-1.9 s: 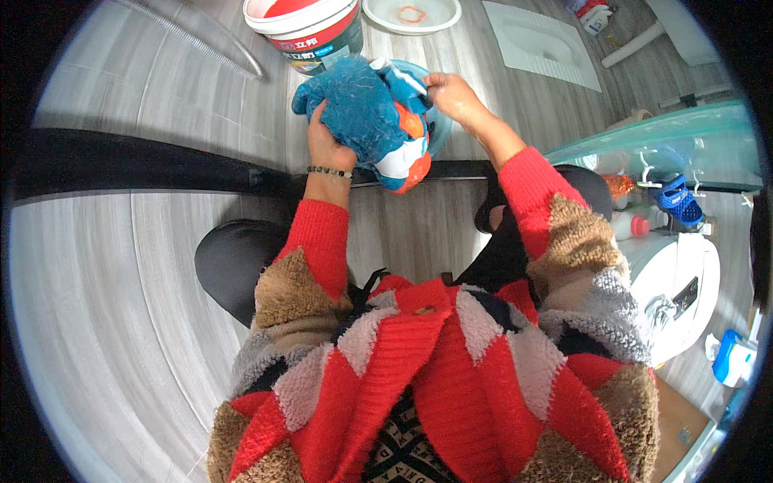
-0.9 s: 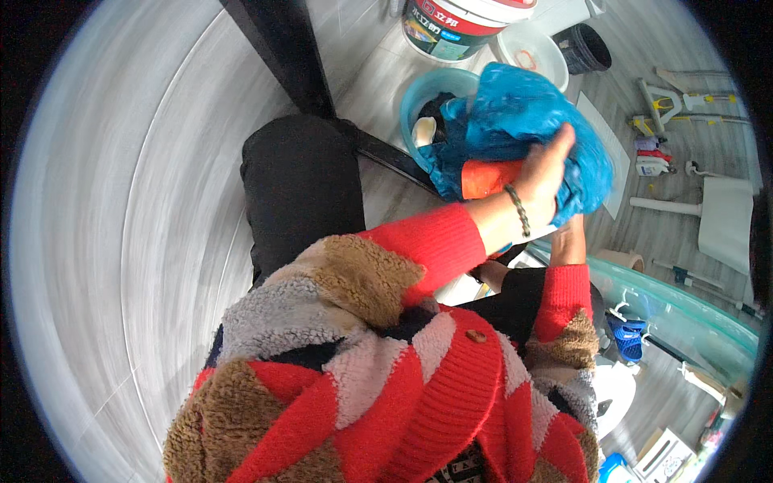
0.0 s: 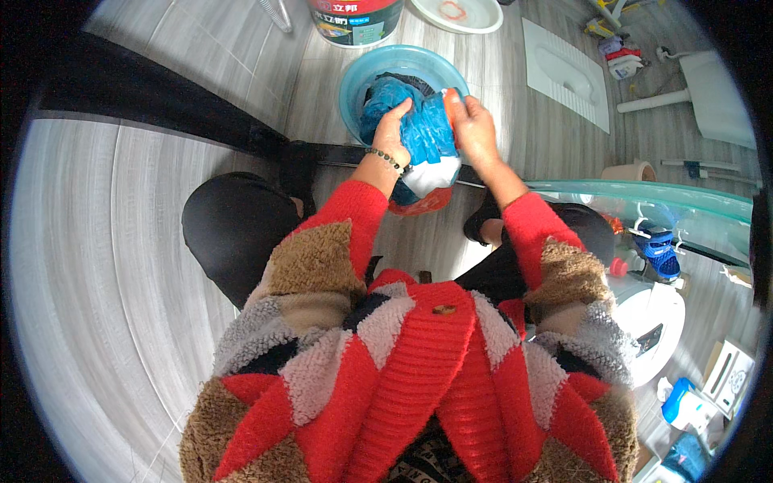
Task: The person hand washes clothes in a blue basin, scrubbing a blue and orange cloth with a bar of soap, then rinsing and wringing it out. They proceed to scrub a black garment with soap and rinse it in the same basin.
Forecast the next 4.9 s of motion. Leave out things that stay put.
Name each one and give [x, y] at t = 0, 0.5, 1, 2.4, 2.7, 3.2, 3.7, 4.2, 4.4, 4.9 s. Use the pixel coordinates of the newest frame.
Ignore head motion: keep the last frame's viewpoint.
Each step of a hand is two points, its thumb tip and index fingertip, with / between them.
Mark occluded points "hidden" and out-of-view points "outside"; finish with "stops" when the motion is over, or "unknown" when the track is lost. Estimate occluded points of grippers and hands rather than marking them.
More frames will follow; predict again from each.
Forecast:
blue, orange and white garment: [420, 139] [410, 131] [427, 135] [431, 131] [435, 129] [424, 132] [410, 136] [431, 124] [424, 126] [430, 140]
left hand: [405, 97]/[423, 100] [410, 92]/[438, 100] [402, 79]/[424, 81] [406, 79]/[419, 80] [430, 96]/[444, 93] [402, 80]/[423, 84] [430, 96]/[444, 111] [414, 89]/[431, 88] [399, 73]/[428, 80] [436, 106]/[439, 109]
right hand: [445, 100]/[449, 113] [419, 108]/[423, 125] [456, 130]/[462, 125] [470, 98]/[457, 110] [471, 93]/[454, 90] [461, 94]/[460, 107] [437, 97]/[438, 118] [486, 92]/[464, 92] [457, 106]/[454, 107] [439, 99]/[439, 111]

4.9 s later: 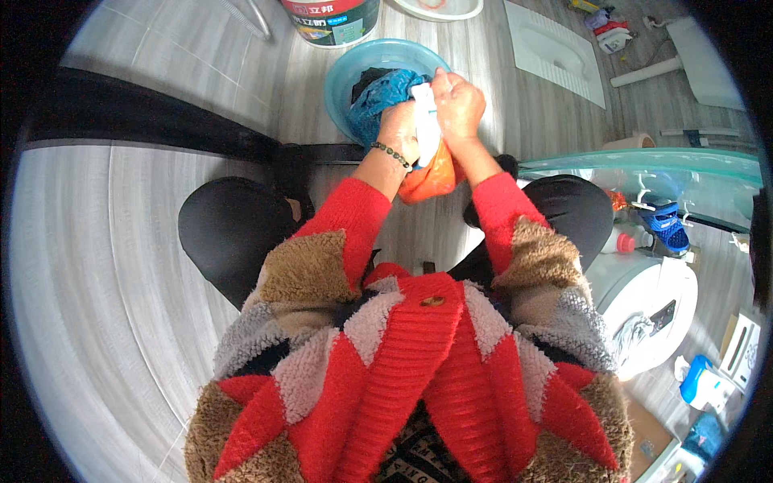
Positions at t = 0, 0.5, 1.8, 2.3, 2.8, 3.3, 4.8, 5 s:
blue, orange and white garment: [413, 127] [403, 121] [413, 120] [409, 106] [415, 126] [418, 100] [422, 83] [420, 101]
left hand: [416, 93]/[420, 95] [397, 84]/[411, 89] [405, 74]/[417, 82] [371, 49]/[422, 54] [418, 78]/[429, 91] [376, 39]/[424, 37] [396, 5]/[414, 16] [403, 26]/[411, 33]
right hand: [417, 83]/[419, 97] [395, 93]/[402, 102] [402, 94]/[410, 100] [452, 67]/[449, 74] [425, 76]/[429, 85] [440, 69]/[450, 63] [388, 37]/[400, 35] [409, 22]/[419, 34]

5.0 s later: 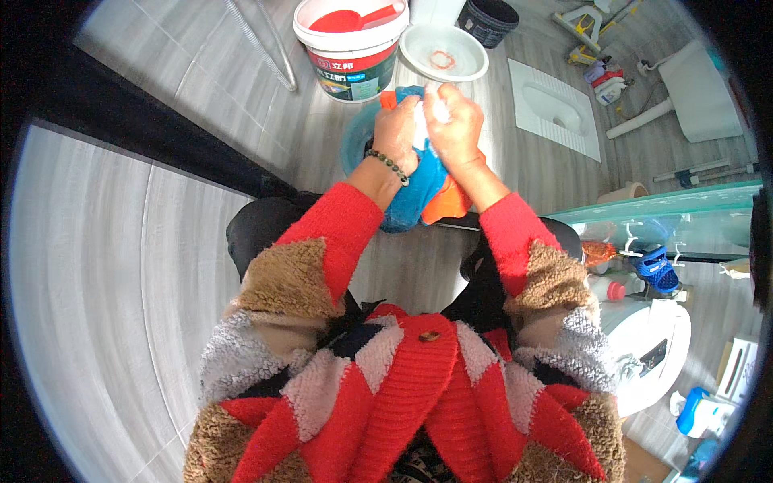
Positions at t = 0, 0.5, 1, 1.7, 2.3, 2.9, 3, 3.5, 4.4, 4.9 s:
blue, orange and white garment: [423, 167] [423, 138] [408, 123] [424, 124] [435, 140] [442, 137] [440, 135] [415, 122] [408, 132] [442, 105]
left hand: [412, 96]/[419, 103] [395, 59]/[422, 58] [378, 53]/[402, 57] [392, 73]/[410, 76] [419, 71]/[426, 72] [450, 106]/[449, 92] [429, 87]/[431, 83] [384, 59]/[417, 59] [401, 87]/[414, 88] [448, 69]/[458, 56]
right hand: [417, 97]/[425, 107] [439, 93]/[459, 83] [440, 99]/[454, 85] [464, 68]/[450, 69] [462, 61]/[461, 85] [447, 54]/[434, 59] [449, 59]/[445, 56] [458, 104]/[425, 124] [411, 100]/[429, 109] [497, 64]/[459, 52]

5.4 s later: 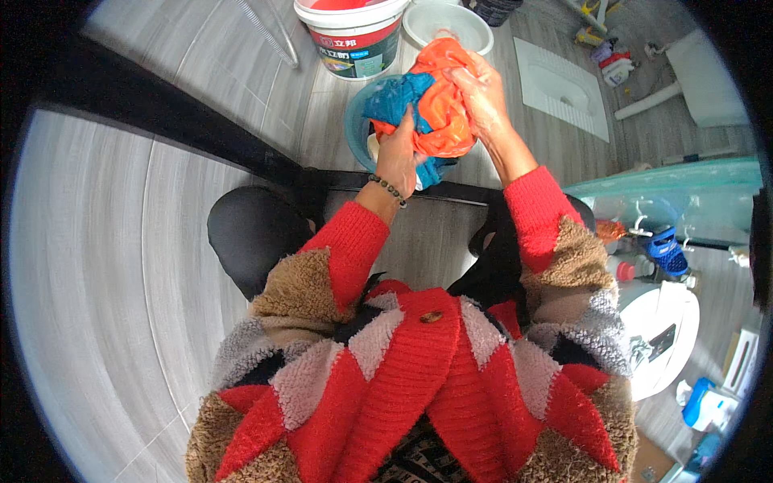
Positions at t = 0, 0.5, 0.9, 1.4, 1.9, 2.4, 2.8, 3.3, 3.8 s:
blue, orange and white garment: [425, 106] [405, 125] [411, 120] [411, 124] [404, 119] [403, 111] [377, 114] [397, 108] [407, 70]
left hand: [405, 105]/[422, 108] [405, 116]/[418, 110] [408, 108]/[415, 103] [406, 114]/[422, 112] [406, 110]/[416, 108] [401, 98]/[406, 94] [386, 97]/[413, 95] [402, 96]/[409, 92] [424, 56]/[422, 55]
right hand: [447, 71]/[443, 53] [405, 112]/[410, 115] [426, 94]/[433, 100] [426, 107]/[429, 102] [416, 104]/[428, 98] [443, 93]/[442, 87] [384, 129]/[397, 126] [426, 86]/[428, 82] [472, 54]/[449, 51]

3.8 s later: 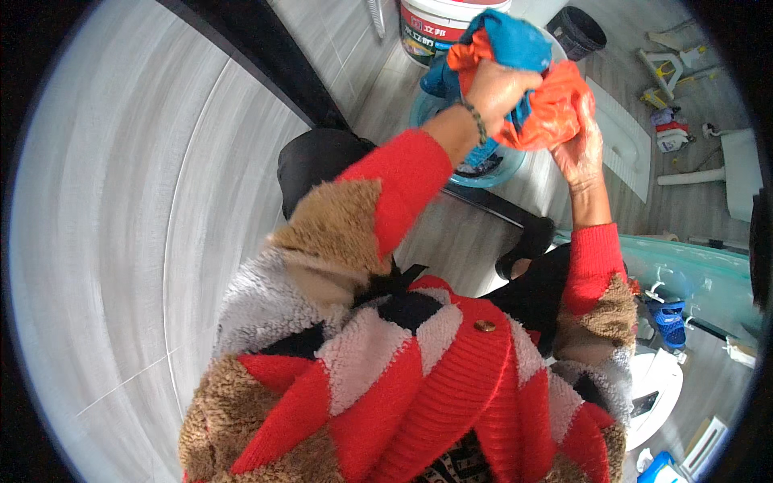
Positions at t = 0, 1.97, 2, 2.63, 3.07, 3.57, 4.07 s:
blue, orange and white garment: [517, 85] [536, 108] [536, 108] [500, 112] [502, 106] [480, 121] [491, 123]
left hand: [541, 79]/[539, 78] [526, 92]/[527, 101] [501, 74]/[513, 101] [500, 80]/[514, 83] [485, 75]/[489, 67] [483, 114]/[488, 102] [477, 115]/[482, 117]
right hand: [581, 95]/[556, 81] [560, 87]/[558, 76] [561, 87]/[560, 75] [511, 111]/[525, 92] [530, 118]/[525, 105] [518, 120]/[499, 120] [480, 117]/[484, 125]

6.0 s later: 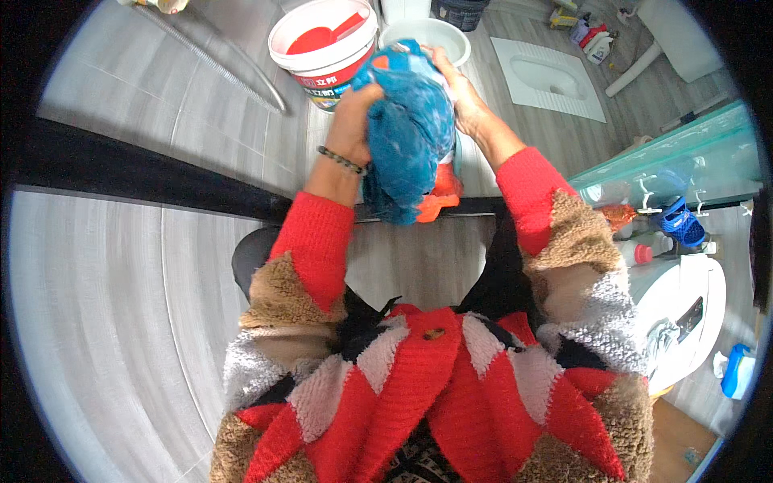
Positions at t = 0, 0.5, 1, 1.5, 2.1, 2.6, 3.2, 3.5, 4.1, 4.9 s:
blue, orange and white garment: [408, 130] [404, 123] [384, 118] [388, 110] [397, 80] [391, 113] [380, 100] [403, 113] [397, 112] [751, 269]
left hand: [381, 88]/[391, 79] [375, 59]/[393, 63] [335, 51]/[357, 47] [335, 39]/[359, 37] [339, 91]/[414, 93] [359, 84]/[376, 76] [336, 63]/[351, 61] [357, 87]/[371, 82] [379, 68]/[389, 66] [348, 64]/[355, 64]
right hand: [440, 52]/[410, 64] [402, 53]/[396, 57] [387, 74]/[394, 43] [383, 109]/[390, 76] [396, 51]/[404, 25] [396, 132]/[388, 123] [451, 75]/[424, 87] [490, 32]/[438, 28] [400, 107]/[408, 71] unknown

